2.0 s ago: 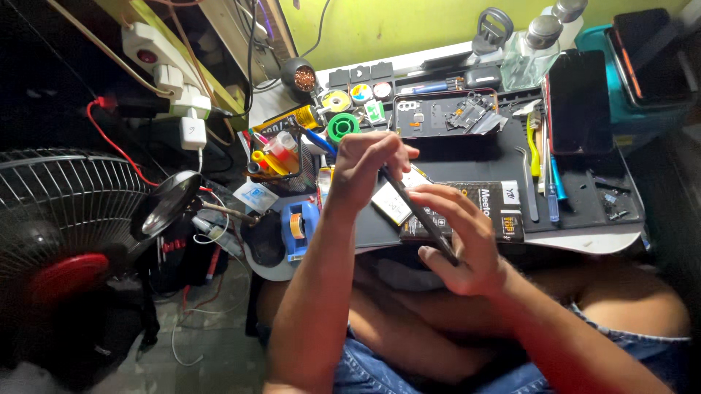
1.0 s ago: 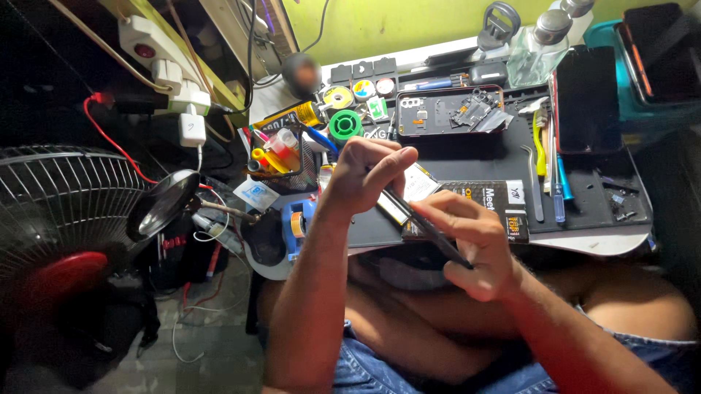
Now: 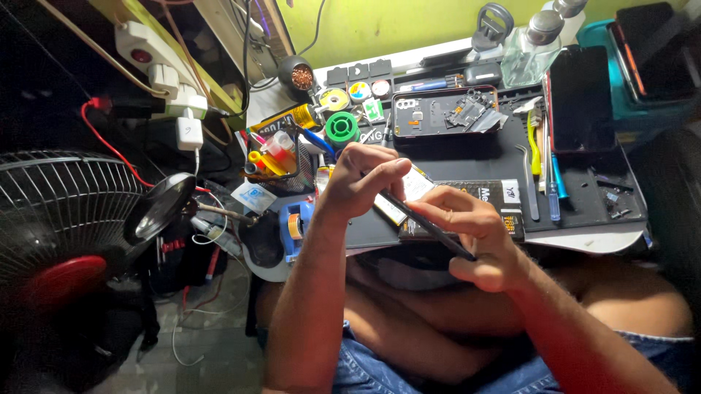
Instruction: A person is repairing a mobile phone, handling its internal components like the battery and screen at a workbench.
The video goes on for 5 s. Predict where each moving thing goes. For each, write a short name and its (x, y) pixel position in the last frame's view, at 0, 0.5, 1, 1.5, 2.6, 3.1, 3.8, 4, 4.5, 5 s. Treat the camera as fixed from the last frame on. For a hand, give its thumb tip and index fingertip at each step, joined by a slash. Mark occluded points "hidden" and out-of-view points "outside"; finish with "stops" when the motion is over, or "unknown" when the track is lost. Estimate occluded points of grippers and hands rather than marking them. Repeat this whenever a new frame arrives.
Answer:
disassembled phone frame: (419, 219) (418, 219) (396, 217) (399, 212) (427, 190) (429, 186) (452, 190) (462, 183) (455, 187) (438, 185)
left hand: (413, 164)/(402, 201) (411, 170)/(402, 201) (396, 144)/(382, 182) (422, 159)/(395, 188) (355, 150)/(365, 105) (380, 154)/(380, 114) (400, 151)/(421, 134) (405, 150)/(425, 135) (405, 151)/(424, 134) (439, 263)/(428, 122)
right hand: (453, 271)/(411, 209) (450, 257)/(412, 212) (411, 266)/(397, 205) (395, 276)/(400, 181) (413, 242)/(425, 158) (415, 242)/(416, 167) (505, 162)/(413, 177) (516, 156)/(427, 163) (512, 163)/(417, 176) (453, 194)/(424, 209)

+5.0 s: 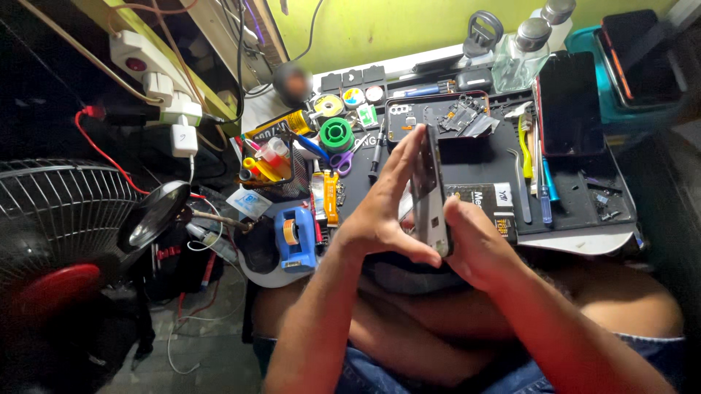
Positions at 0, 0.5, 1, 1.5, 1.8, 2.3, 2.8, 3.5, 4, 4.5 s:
disassembled phone frame: (430, 192) (426, 190) (435, 176) (438, 167) (439, 167) (445, 165) (447, 166) (452, 167) (453, 179) (446, 179)
left hand: (432, 269)/(420, 129) (444, 270)/(408, 125) (431, 244)/(407, 127) (414, 178)/(389, 146) (426, 179)/(391, 150) (437, 182)/(401, 158) (432, 187)/(401, 157) (437, 187)/(406, 142) (442, 181)/(424, 172) (429, 174)/(420, 165)
right hand: (446, 200)/(418, 215) (459, 177)/(405, 186) (417, 214)/(434, 159) (440, 194)/(462, 172) (439, 184)/(471, 164) (449, 179)/(480, 161) (442, 181)/(481, 163) (463, 178)/(485, 143) (450, 180)/(484, 172) (456, 181)/(476, 154)

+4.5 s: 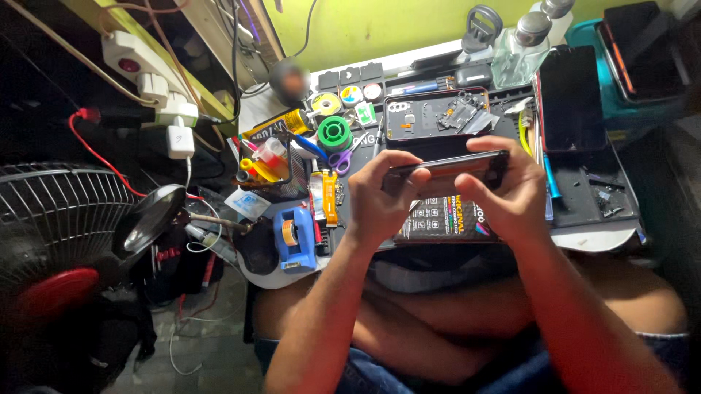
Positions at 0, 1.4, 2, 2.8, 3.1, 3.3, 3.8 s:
disassembled phone frame: (447, 175) (449, 165) (452, 160) (452, 167) (451, 167) (452, 167) (457, 173)
left hand: (429, 170)/(420, 161) (436, 185)/(401, 156) (433, 178)/(398, 132) (433, 191)/(404, 138) (434, 189)/(404, 137) (434, 188)/(406, 137) (458, 201)/(423, 158)
right hand: (457, 177)/(477, 149) (446, 182)/(486, 142) (459, 175)/(489, 135) (520, 180)/(499, 122) (523, 176)/(505, 116) (525, 172)/(506, 116) (534, 158)/(498, 123)

